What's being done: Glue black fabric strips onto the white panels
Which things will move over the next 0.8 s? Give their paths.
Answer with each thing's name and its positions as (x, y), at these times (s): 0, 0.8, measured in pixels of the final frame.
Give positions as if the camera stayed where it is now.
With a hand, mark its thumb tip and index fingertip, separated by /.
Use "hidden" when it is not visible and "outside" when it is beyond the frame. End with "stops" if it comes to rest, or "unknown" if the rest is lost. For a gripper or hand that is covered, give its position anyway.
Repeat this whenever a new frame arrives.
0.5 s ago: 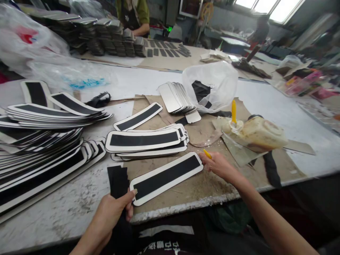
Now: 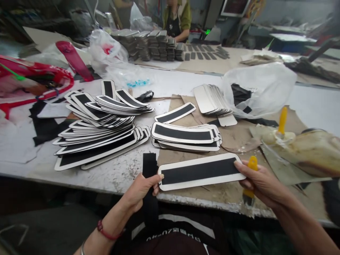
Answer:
yellow-handled glue brush: (251, 181) (232, 147)
bundle of black fabric strips: (150, 181) (141, 133)
white panel with black strip: (201, 171) (186, 133)
left hand: (164, 175)/(155, 186) (156, 123)/(151, 132)
right hand: (236, 163)/(243, 174) (216, 133)/(218, 140)

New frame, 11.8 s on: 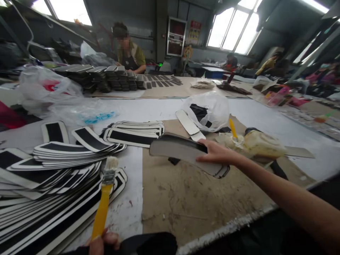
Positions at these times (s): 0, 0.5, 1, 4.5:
yellow-handled glue brush: hidden (147, 161) hidden (229, 188)
bundle of black fabric strips: hidden (142, 212) hidden (136, 227)
stack of plain white panels: (187, 152) (188, 188) (194, 184) (190, 210)
right hand: (197, 159)/(195, 146) (202, 194)/(192, 170) (213, 194)/(208, 170) (229, 183)/(226, 179)

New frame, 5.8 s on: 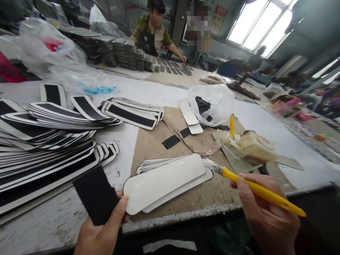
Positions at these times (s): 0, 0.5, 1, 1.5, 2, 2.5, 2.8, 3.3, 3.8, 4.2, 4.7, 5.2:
yellow-handled glue brush: (250, 186) (222, 178) (235, 184) (174, 207) (192, 213) (206, 179) (170, 176) (156, 174) (154, 175) (185, 172) (189, 193) (228, 210)
bundle of black fabric strips: (100, 200) (110, 186) (107, 206) (142, 219) (151, 226) (108, 206) (125, 186) (123, 185) (145, 200) (147, 206) (150, 208) (150, 210)
white rounded panel: (165, 183) (171, 175) (179, 180) (179, 180) (179, 180) (179, 180) (176, 176) (173, 176) (180, 189) (180, 189) (180, 189) (185, 191)
black fabric strip: hidden hidden hidden hidden (179, 203) (202, 197) (174, 194) (174, 186) (176, 187) (172, 189) (169, 190) (181, 199)
left hand: (127, 196)/(122, 195) (137, 185)/(131, 186) (128, 199)/(136, 210) (160, 224)/outside (170, 234)/outside (135, 201)/(131, 202) (141, 188)/(137, 186) (140, 187)/(137, 186) (138, 200)/(147, 188) (131, 205)/(148, 190) (137, 207)/(149, 191) (138, 208)/(149, 192)
right hand: (239, 183)/(241, 179) (216, 180)/(215, 177) (221, 176)/(214, 177) (157, 209)/(163, 220) (178, 201)/(181, 209) (197, 188)/(206, 195) (165, 183)/(172, 186) (156, 180)/(161, 180) (155, 182)/(159, 179) (187, 178)/(189, 179) (187, 199)/(192, 196) (220, 209)/(225, 218)

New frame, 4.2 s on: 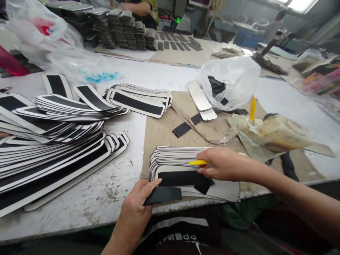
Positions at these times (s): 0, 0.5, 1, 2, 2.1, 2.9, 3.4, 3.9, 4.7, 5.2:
yellow-handled glue brush: (199, 163) (204, 183) (248, 202) (250, 186) (253, 188) (245, 179) (227, 139) (236, 132) (247, 145) (262, 157)
bundle of black fabric strips: (162, 196) (165, 196) (165, 198) (167, 200) (168, 200) (163, 198) (155, 156) (124, 153) (115, 165) (121, 176)
white rounded panel: (195, 181) (195, 181) (201, 183) (205, 182) (208, 183) (200, 183) (190, 148) (191, 135) (182, 161) (196, 174)
black fabric strip: (186, 179) (183, 180) (196, 189) (198, 182) (200, 183) (198, 180) (189, 148) (190, 135) (178, 159) (191, 170)
left hand: (146, 194)/(162, 180) (152, 195)/(163, 181) (153, 196)/(162, 181) (158, 200)/(166, 185) (160, 200)/(167, 185) (154, 197)/(163, 184) (155, 155)/(157, 149) (138, 140)/(138, 137) (144, 162)/(135, 161) (151, 174)/(146, 170)
right hand: (202, 169)/(204, 170) (202, 190)/(207, 187) (238, 200)/(244, 209) (234, 182)/(243, 182) (236, 181)/(243, 183) (229, 175)/(237, 180) (215, 140)/(223, 144) (220, 125)/(225, 131) (230, 141)/(234, 151) (245, 153)/(248, 164)

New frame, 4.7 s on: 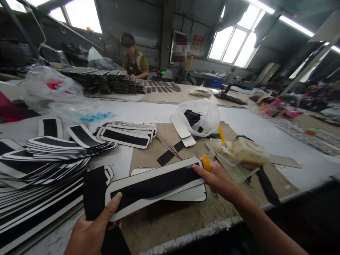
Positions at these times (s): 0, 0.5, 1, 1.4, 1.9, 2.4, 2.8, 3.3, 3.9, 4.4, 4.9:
yellow-handled glue brush: (208, 166) (219, 175) (224, 182) (227, 190) (225, 191) (227, 199) (230, 207) (230, 209) (227, 210) (222, 203) (223, 203)
bundle of black fabric strips: (97, 198) (101, 210) (107, 215) (118, 217) (112, 227) (110, 225) (112, 225) (114, 227) (114, 221) hidden hidden
white rounded panel: (155, 186) (166, 195) (171, 200) (178, 204) (180, 203) (179, 215) (180, 219) (182, 218) (174, 219) stops
black fabric strip: (155, 186) (166, 195) (171, 200) (178, 204) (180, 203) (179, 215) (180, 219) (182, 218) (174, 219) stops
left hand: (124, 192)/(117, 194) (130, 204)/(126, 202) (135, 211)/(132, 207) (141, 216)/(135, 220) (132, 217)/(134, 213) (126, 217)/(128, 204) (127, 217)/(129, 208) (128, 220)/(133, 206) (140, 217)/(133, 206) unknown
right hand: (195, 165)/(201, 173) (206, 173)/(212, 184) (209, 179)/(219, 190) (211, 178)/(215, 187) (209, 187)/(216, 195) unknown

